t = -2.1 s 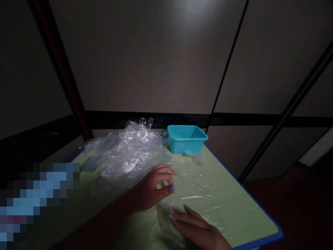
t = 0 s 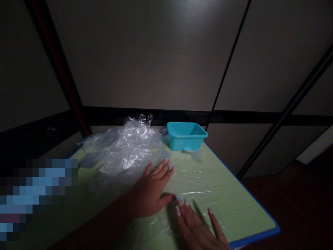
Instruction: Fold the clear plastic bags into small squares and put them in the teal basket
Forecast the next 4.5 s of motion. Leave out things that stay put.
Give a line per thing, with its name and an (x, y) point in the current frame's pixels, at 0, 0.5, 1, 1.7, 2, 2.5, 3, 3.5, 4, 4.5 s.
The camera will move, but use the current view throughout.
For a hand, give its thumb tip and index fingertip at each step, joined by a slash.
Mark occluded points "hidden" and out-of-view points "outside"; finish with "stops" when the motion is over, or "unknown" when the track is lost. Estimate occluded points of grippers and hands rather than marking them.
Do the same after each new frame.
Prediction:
clear plastic bag: (182, 201) (182, 202) (182, 200) (175, 201) (175, 200) (175, 203) (176, 205) (176, 207) stops
left hand: (172, 197)/(176, 170) (172, 197)/(173, 171) (171, 191)/(174, 173) (164, 171)/(172, 166) (167, 167)/(171, 163) (174, 176)/(177, 181) (172, 172)/(175, 182) (175, 183)/(176, 192) unknown

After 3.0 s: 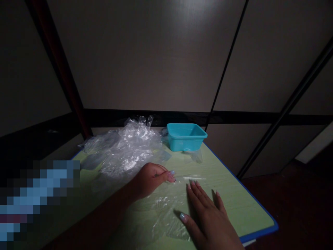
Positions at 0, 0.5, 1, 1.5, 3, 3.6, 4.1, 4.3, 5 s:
left hand: (172, 173)/(175, 182) (176, 183)/(176, 192) unknown
right hand: (184, 214)/(186, 186) (190, 205)/(190, 184) (189, 205)/(188, 182) unknown

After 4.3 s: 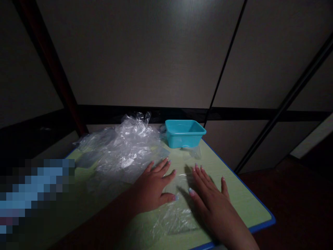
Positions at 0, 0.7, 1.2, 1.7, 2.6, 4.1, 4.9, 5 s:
right hand: (190, 191)/(191, 170) (194, 189)/(192, 173) (194, 189)/(192, 173) (194, 190)/(192, 174) (197, 186)/(197, 172) stops

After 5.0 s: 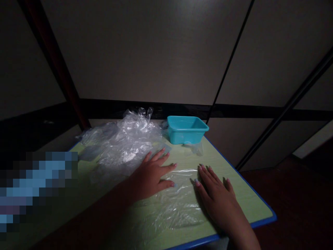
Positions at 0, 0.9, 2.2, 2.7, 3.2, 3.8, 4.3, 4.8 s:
clear plastic bag: (180, 199) (178, 198) (180, 198) (186, 193) (187, 192) (188, 194) (191, 194) (187, 202)
left hand: (173, 185)/(177, 166) (166, 172)/(169, 165) (183, 234)/(190, 183) (177, 204)/(193, 189) (176, 201)/(193, 187) (179, 221)/(196, 191) (180, 218)/(192, 207) (184, 203)/(186, 207)
right hand: (198, 182)/(198, 168) (203, 195)/(194, 176) (191, 240)/(178, 215) (204, 214)/(199, 190) (218, 198)/(211, 196) (224, 190)/(223, 200) (225, 187)/(225, 198) (221, 185)/(221, 192)

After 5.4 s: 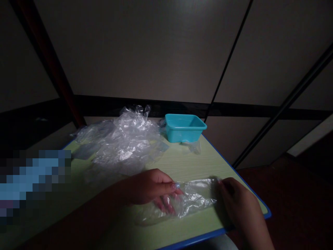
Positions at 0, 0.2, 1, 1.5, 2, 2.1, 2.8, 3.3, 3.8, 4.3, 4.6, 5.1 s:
clear plastic bag: (185, 199) (184, 198) (185, 197) (185, 197) (186, 196) (186, 196) (186, 194) (186, 194) (186, 194) (185, 194) (192, 197) (194, 193)
left hand: (181, 187)/(183, 196) (180, 187)/(185, 191) (182, 186)/(180, 197) (181, 186)/(179, 196) (181, 191)/(184, 189) (181, 189)/(184, 192) (181, 187)/(183, 193) (181, 186)/(183, 194) (182, 186)/(182, 194) (178, 177)/(180, 176) (199, 219)/(206, 188) (196, 239)/(204, 204)
right hand: (219, 181)/(219, 187) (220, 181)/(219, 187) (223, 184)/(220, 182) (223, 183)/(218, 181) (224, 184)/(221, 182) (223, 184)/(220, 183) (224, 183)/(219, 183) (224, 184)/(217, 176) (225, 184)/(215, 172) (224, 184)/(219, 170) stops

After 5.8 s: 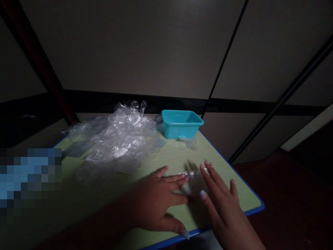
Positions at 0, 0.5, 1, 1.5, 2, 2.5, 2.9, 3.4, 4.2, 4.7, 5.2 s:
clear plastic bag: (186, 187) (187, 184) (186, 185) (185, 187) (186, 186) (180, 188) (182, 188) (186, 186) (185, 187) (181, 189) (176, 189)
left hand: (187, 240)/(197, 200) (183, 236)/(194, 193) (183, 243)/(194, 201) (185, 243)/(196, 199) (183, 243)/(196, 198) (184, 246)/(190, 205) (185, 247)/(195, 199) unknown
right hand: (203, 190)/(200, 168) (199, 197)/(198, 177) (195, 193)/(193, 171) (195, 186)/(192, 169) (204, 182)/(203, 166) (184, 198)/(182, 171) (189, 187)/(186, 169) (202, 182)/(201, 165) (201, 181)/(201, 165) (190, 187)/(186, 166) (184, 189)/(179, 168)

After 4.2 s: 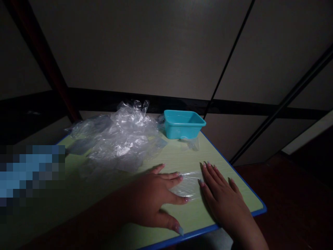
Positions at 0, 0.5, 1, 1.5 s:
clear plastic bag: (187, 187) (184, 189) (178, 189) (169, 188)
left hand: (179, 240)/(192, 201) (183, 242)/(194, 201) (175, 193)/(174, 187) (152, 216)/(143, 202)
right hand: (203, 182)/(203, 165) (192, 187)/(189, 166) (186, 189)/(181, 168) (183, 189)/(181, 167)

